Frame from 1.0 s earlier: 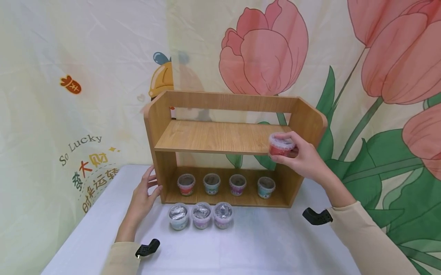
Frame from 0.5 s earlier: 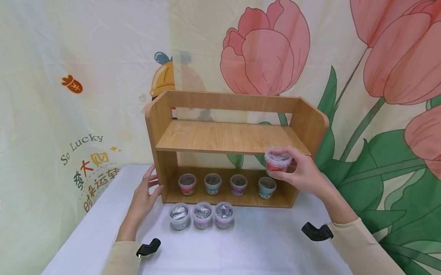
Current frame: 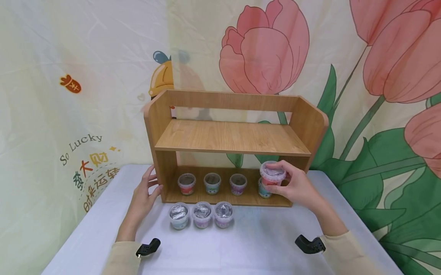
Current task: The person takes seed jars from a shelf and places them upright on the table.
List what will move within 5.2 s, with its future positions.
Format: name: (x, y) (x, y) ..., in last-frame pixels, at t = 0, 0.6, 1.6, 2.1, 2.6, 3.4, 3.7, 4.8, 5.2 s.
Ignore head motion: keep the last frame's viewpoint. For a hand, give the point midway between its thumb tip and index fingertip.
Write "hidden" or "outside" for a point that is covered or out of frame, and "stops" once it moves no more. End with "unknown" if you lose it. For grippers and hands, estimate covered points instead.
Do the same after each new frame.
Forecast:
seed jar with red label: (272, 175) (265, 188) (251, 206) (247, 212) stops
right hand: (266, 178) (258, 191) (244, 210) (239, 215) (238, 219) (238, 219) (238, 210) (209, 181) (197, 180)

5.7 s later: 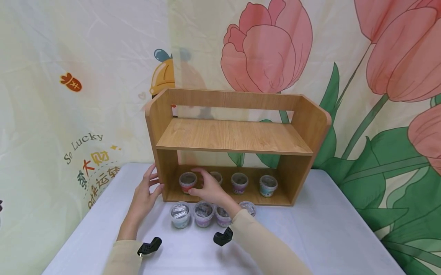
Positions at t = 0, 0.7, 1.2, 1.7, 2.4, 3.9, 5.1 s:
seed jar with red label: (187, 182) (187, 182) (186, 183) (186, 185) (189, 182) (273, 195) (271, 211)
right hand: (188, 182) (183, 186) (182, 187) (181, 187) (185, 183) (268, 199) (267, 215)

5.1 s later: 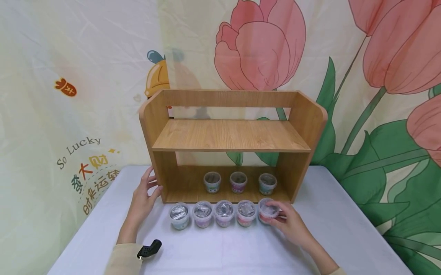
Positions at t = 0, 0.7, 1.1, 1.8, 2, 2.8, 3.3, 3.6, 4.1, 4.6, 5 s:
seed jar with teal label: (212, 182) (212, 182) (212, 182) (212, 182) (212, 182) (211, 181) (210, 182) (210, 181) (213, 179) (254, 181) (288, 190)
right hand: (266, 214) (266, 216) (266, 214) (236, 185) (227, 182) (207, 182) (205, 185) (206, 184) (208, 180) (249, 185) (284, 192)

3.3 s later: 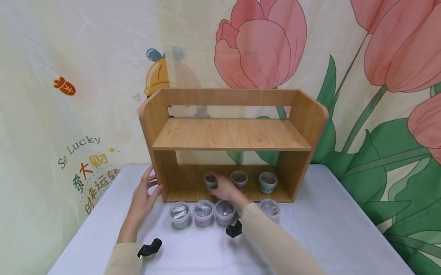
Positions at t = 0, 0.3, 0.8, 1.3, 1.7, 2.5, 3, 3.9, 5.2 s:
seed jar with teal label: (211, 181) (210, 181) (214, 179) (255, 181) (289, 189) (297, 208) (294, 210) (291, 212) (290, 213)
right hand: (206, 185) (207, 183) (209, 180) (251, 184) (285, 191) (292, 208) (290, 212) (287, 214) (245, 181)

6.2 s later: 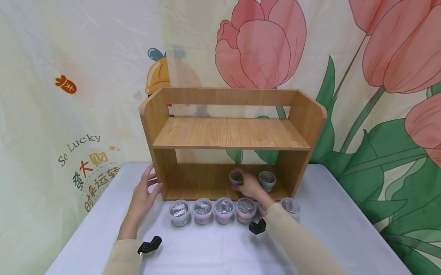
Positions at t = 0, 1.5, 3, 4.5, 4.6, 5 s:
seed jar with purple label: (236, 180) (318, 195) (312, 211) stops
right hand: (232, 181) (314, 197) (308, 211) (263, 183) stops

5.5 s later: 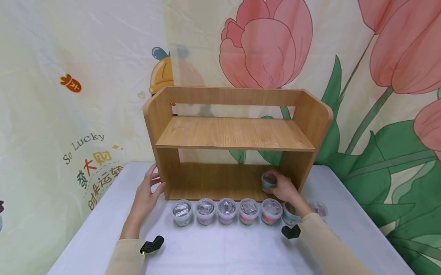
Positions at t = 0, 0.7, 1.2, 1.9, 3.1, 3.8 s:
seed jar with teal label: (269, 182) (268, 182) (280, 180) (318, 185) (341, 209) (339, 214)
right hand: (266, 183) (265, 183) (276, 182) (314, 186) (339, 211) (336, 217)

